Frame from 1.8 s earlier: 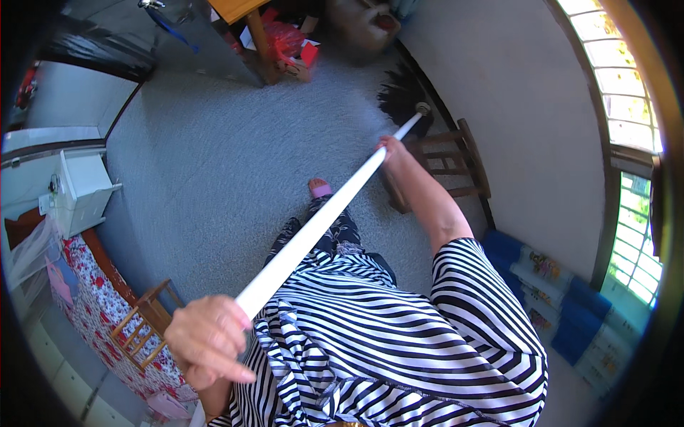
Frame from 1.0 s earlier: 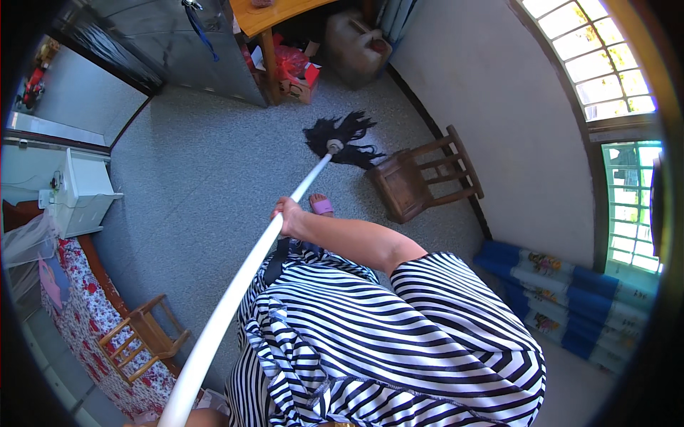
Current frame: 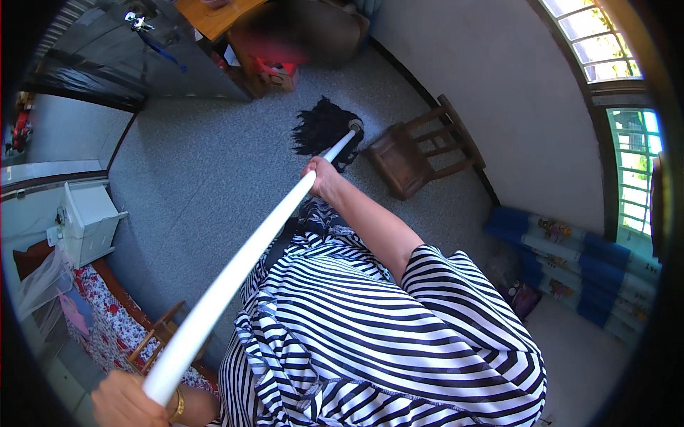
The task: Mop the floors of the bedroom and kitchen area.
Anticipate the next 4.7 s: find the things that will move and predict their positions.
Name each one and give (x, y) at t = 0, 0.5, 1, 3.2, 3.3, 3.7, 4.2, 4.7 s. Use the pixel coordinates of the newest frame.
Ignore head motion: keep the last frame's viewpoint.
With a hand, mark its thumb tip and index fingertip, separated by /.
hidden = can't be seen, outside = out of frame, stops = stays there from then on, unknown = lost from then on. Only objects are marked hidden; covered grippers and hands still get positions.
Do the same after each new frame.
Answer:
black string mop with white handle: (296, 195) (297, 222) (309, 205) (323, 174) (317, 174) (268, 198) (224, 270) (173, 281)
right hand: (311, 158)/(314, 162) (308, 177)/(312, 184) (305, 174)/(309, 179) (360, 132)/(361, 135) (356, 131)/(358, 134) (305, 153)/(309, 155) (256, 204)/(257, 207) (215, 210)/(218, 211)

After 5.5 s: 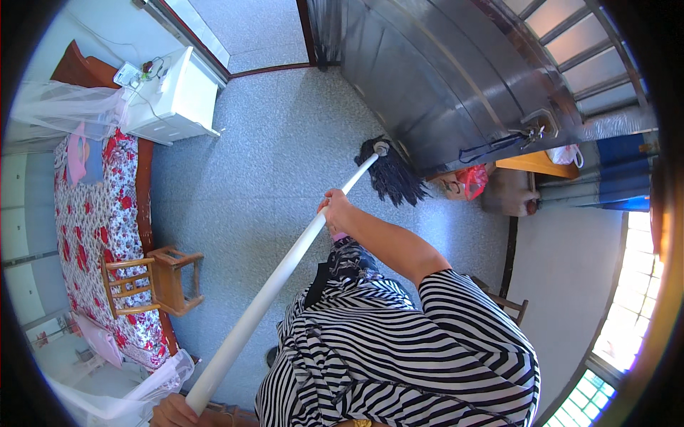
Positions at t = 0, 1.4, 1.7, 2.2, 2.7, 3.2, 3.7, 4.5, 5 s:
black string mop with white handle: (310, 233) (241, 307) (232, 302) (170, 214) (178, 110) (171, 97) (197, 114) (242, 238) (212, 218)
left hand: outside (96, 341)/(108, 346) (88, 289)/(95, 300) (41, 211)/(44, 218) (45, 157)/(46, 158) (46, 169)/(50, 176) (52, 129)/(53, 130) (140, 126)/(136, 134) (83, 106)/(80, 115)
right hand: (328, 193)/(331, 199) (324, 264)/(322, 270) (323, 281)/(320, 286) (264, 212)/(264, 216) (264, 112)/(261, 118) (221, 95)/(221, 98) (245, 120)/(243, 122) (298, 272)/(292, 275) (269, 239)/(261, 244)

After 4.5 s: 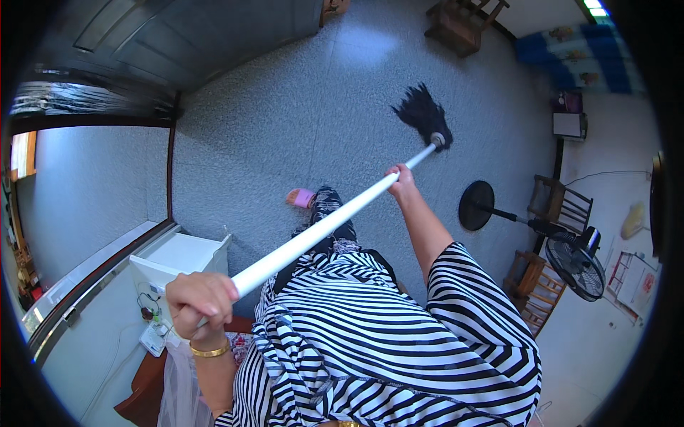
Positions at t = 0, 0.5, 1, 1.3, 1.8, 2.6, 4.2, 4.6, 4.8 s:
black string mop with white handle: (362, 200) (335, 230) (247, 277) (209, 313) (194, 334) (251, 263) (243, 326) (268, 321) (332, 300)
left hand: (202, 309)/(212, 316) (168, 402)/(181, 407) outside outside unknown
right hand: (397, 162)/(399, 168) (357, 182)/(362, 192) (254, 221)/(259, 226) (205, 247)/(210, 250) (192, 291)/(195, 292) (257, 218)/(260, 220) (240, 297)/(240, 302) (269, 300)/(269, 300) (318, 262)/(317, 262)

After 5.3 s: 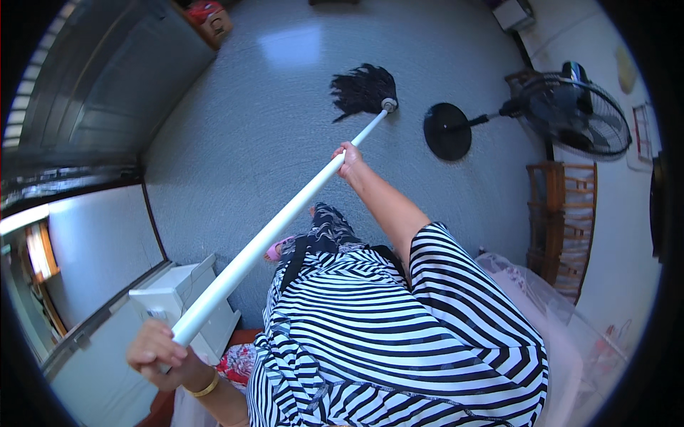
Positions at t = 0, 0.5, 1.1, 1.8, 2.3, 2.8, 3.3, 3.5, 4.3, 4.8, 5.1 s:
black string mop with white handle: (318, 181) (375, 218) (383, 235) (265, 253) (199, 338) (245, 399) (265, 407) (266, 397) (205, 285) (145, 295) (109, 324)
left hand: (146, 361)/(152, 354) (76, 342)/(85, 345) (227, 147)/(265, 171) unknown
right hand: (342, 143)/(342, 148) (378, 191)/(378, 197) (405, 228)/(404, 231) (276, 213)/(273, 221) (218, 277)/(223, 277) (259, 355)/(261, 356) (286, 374)/(287, 373) (286, 365)/(288, 364) (253, 205)/(254, 206) (233, 213)/(232, 213) (183, 250)/(181, 252)

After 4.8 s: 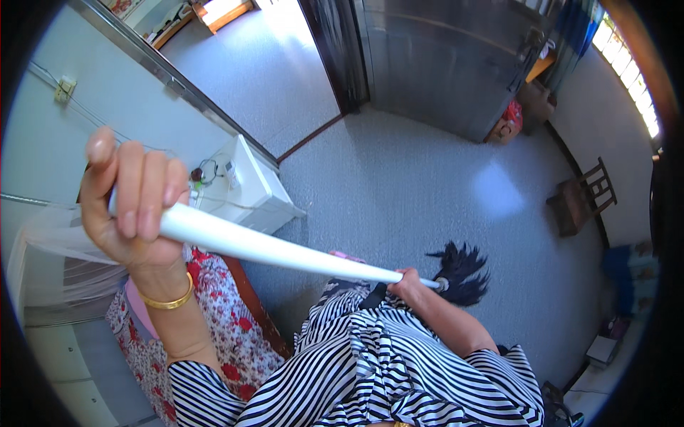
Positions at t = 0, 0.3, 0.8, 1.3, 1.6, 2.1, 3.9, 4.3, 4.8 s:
black string mop with white handle: (353, 270) (278, 215) (263, 193) (221, 79) (237, 81) (247, 68) (233, 57) (233, 49) (232, 42)
left hand: (105, 158)/(98, 149) (47, 116)/(41, 145) unknown
right hand: (401, 270)/(402, 270) (351, 234)/(351, 234) (272, 165)/(275, 165) (236, 119)/(237, 123) (249, 123)/(250, 125) (265, 99)/(267, 104) (257, 71)/(259, 71) (262, 60)/(264, 60) (260, 57)/(262, 59)

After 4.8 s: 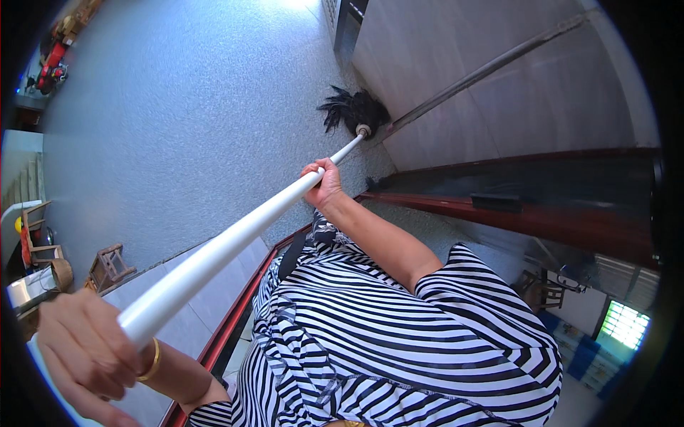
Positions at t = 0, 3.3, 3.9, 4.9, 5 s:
black string mop with white handle: (293, 192) (221, 323) (192, 274) (139, 181) (127, 170)
right hand: (318, 161)/(320, 167) (242, 283)/(242, 285) (209, 218)/(213, 221) (172, 178)/(173, 177) (163, 172)/(165, 171)

